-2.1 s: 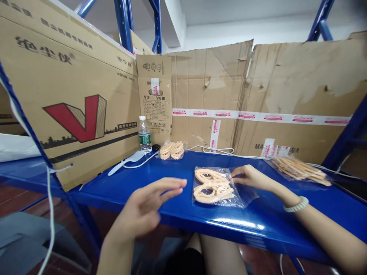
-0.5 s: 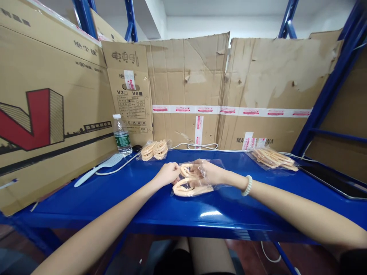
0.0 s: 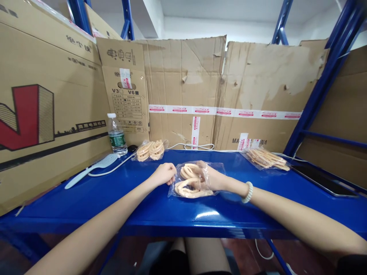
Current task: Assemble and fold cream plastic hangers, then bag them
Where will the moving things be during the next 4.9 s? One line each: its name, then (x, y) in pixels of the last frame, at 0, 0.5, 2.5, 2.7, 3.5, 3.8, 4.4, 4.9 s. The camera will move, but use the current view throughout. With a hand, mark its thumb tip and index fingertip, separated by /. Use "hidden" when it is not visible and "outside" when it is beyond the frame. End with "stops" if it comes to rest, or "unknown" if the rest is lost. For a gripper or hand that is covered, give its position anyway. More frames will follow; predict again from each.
clear plastic bag: (195, 180) (184, 180) (158, 144) (152, 144) stops
stack of folded cream hangers: (193, 182) (211, 183) (204, 158) (203, 158) (192, 152) (192, 152) (197, 151) (197, 151)
left hand: (181, 171)/(178, 171) (178, 168)/(176, 167) (150, 131)/(145, 126) (172, 146)/(174, 138) (194, 169)/(193, 161) (192, 163)/(192, 159) (197, 166)/(197, 164) (192, 157)/(191, 159)
right hand: (195, 185)/(190, 177) (215, 188)/(214, 184) (214, 150)/(215, 157) (208, 156)/(210, 151) (195, 159)/(194, 151) (195, 159)/(194, 150) (201, 165)/(198, 152) (204, 162)/(205, 162)

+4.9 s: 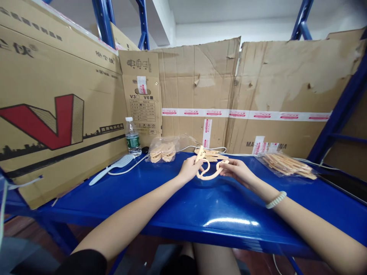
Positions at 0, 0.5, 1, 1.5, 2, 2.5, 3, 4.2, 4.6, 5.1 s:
cream folding hanger: (209, 166) (209, 166) (209, 173) (206, 183) (205, 188) (199, 178) (196, 176) (204, 173) (203, 168) (196, 166)
cream hanger arm with clip: hidden hidden hidden hidden hidden (232, 167) (232, 175) hidden hidden (234, 179)
left hand: (205, 161)/(204, 162) (203, 161)/(201, 161) (215, 169)/(210, 176) (213, 174)/(213, 179) (214, 178)/(210, 182) (210, 169)/(212, 172) (198, 157)/(205, 164) (207, 163)/(208, 165) (204, 159)/(206, 162) (197, 157)/(198, 158)
right hand: (217, 166)/(219, 166) (222, 162)/(226, 163) (219, 170)/(221, 167) (216, 173)/(216, 174) (218, 179)/(216, 184) (229, 173)/(230, 171) (230, 177)/(229, 173) (215, 182)/(211, 180) (220, 176)/(216, 179) (226, 169)/(223, 171)

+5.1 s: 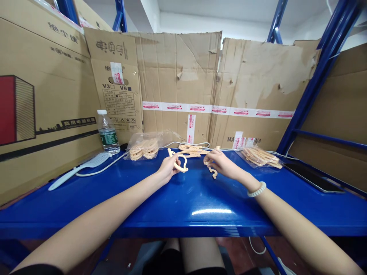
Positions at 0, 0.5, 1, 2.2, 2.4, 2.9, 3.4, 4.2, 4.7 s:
cream folding hanger: (178, 162) (178, 162) (178, 162) (185, 165) (186, 165) (190, 167) (189, 170) (185, 173) (180, 172)
curved cream hanger arm: (212, 157) (205, 170) stops
right hand: (207, 163)/(204, 165) (213, 180)/(206, 172) (208, 179)/(205, 173) (199, 177)/(193, 167) (198, 172)/(192, 161) (202, 160)/(197, 157) (200, 167)/(197, 169) (196, 166)/(200, 173) (214, 162)/(208, 164)

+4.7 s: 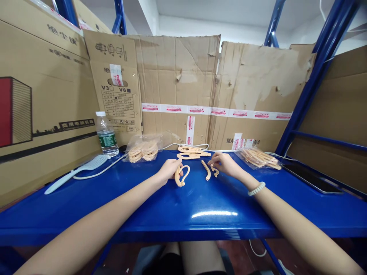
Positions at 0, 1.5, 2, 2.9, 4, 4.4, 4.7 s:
cream folding hanger: (179, 174) (187, 173) (187, 175) (185, 175) (181, 164) (181, 164) (178, 173)
left hand: (185, 162)/(185, 164) (194, 178)/(194, 177) (188, 179)/(189, 180) (186, 180)/(189, 179) (194, 179)/(198, 178) (193, 180)/(199, 176) (185, 178)/(190, 172)
right hand: (214, 164)/(208, 166) (192, 180)/(194, 177) (189, 185)/(191, 182) (195, 177)/(193, 175) (217, 178)/(211, 172) (220, 176)/(216, 171) (222, 174)/(218, 170)

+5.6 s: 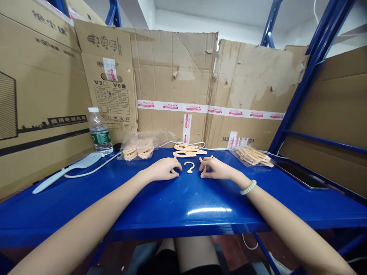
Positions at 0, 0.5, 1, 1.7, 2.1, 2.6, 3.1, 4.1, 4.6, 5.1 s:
cream folding hanger: hidden hidden (183, 147) (186, 142) (189, 149) (187, 163) (187, 158) (186, 170) (182, 172) (180, 176)
left hand: (176, 174)/(182, 172) (172, 160)/(176, 161) (170, 156)/(175, 160) (169, 154)/(173, 160) (172, 151)/(177, 150) (187, 159)/(187, 159) (175, 149)/(177, 147) (188, 165)/(190, 164) (193, 168)/(192, 168) (188, 168)/(192, 172)
right hand: (201, 177)/(200, 174) (199, 149)/(198, 149) (187, 149)/(188, 146) (187, 139)/(188, 138) (198, 144)/(197, 140) (193, 159)/(191, 154) (200, 155)/(203, 155) (197, 158)/(199, 156) (192, 165)/(194, 162) (195, 165)/(190, 171)

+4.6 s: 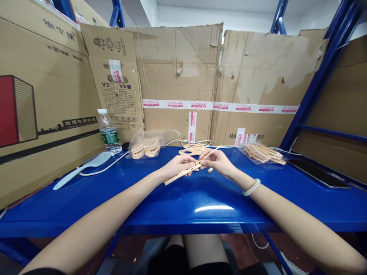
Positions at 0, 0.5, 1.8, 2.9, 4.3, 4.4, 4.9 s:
cream folding hanger: (188, 170) (187, 174) (191, 176) (183, 171) (175, 152) (176, 152) (178, 153)
left hand: (199, 165)/(198, 165) (194, 166)/(198, 170) (197, 174)/(192, 175) (189, 157)/(194, 154) (175, 139)/(177, 150) (176, 139)/(177, 151) (179, 143)/(180, 154)
right hand: (199, 163)/(200, 160) (202, 163)/(197, 169) (198, 174)/(193, 177) (204, 163)/(201, 157) (207, 160)/(206, 163) (206, 164)/(205, 168) (206, 171)/(205, 172)

